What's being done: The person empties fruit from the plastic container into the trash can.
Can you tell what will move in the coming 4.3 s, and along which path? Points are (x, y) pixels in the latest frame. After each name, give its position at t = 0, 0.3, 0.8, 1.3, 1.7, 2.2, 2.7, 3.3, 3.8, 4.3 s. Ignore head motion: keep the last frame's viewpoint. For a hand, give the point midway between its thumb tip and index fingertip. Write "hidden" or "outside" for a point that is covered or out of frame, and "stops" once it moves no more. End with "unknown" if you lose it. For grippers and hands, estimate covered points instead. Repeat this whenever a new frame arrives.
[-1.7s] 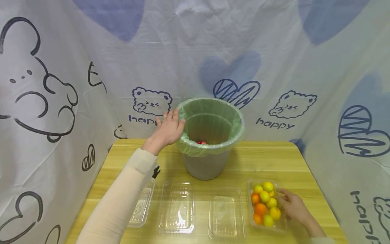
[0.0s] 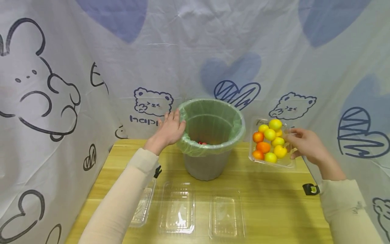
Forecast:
clear plastic container: (272, 144) (265, 132) (249, 118) (232, 109) (224, 107) (225, 105) (226, 99) (223, 99) (222, 97) (221, 96)
pile of yellow and orange fruit: (269, 142) (262, 130) (249, 116) (232, 108) (224, 107) (222, 110) (224, 100) (222, 111) (220, 112) (218, 111)
right hand: (277, 133) (270, 123) (258, 110) (243, 102) (236, 96) (235, 92) (235, 88) (233, 88) (233, 87) (232, 85)

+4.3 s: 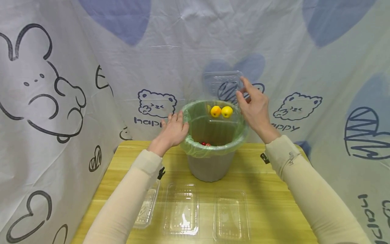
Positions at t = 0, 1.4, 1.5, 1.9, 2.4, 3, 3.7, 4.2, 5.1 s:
clear plastic container: (224, 97) (223, 96) (225, 96) (237, 94) (251, 96) (269, 105) (280, 132) (275, 156) (273, 182)
right hand: (235, 86) (236, 87) (238, 86) (249, 84) (264, 84) (282, 93) (294, 119) (287, 143) (280, 166)

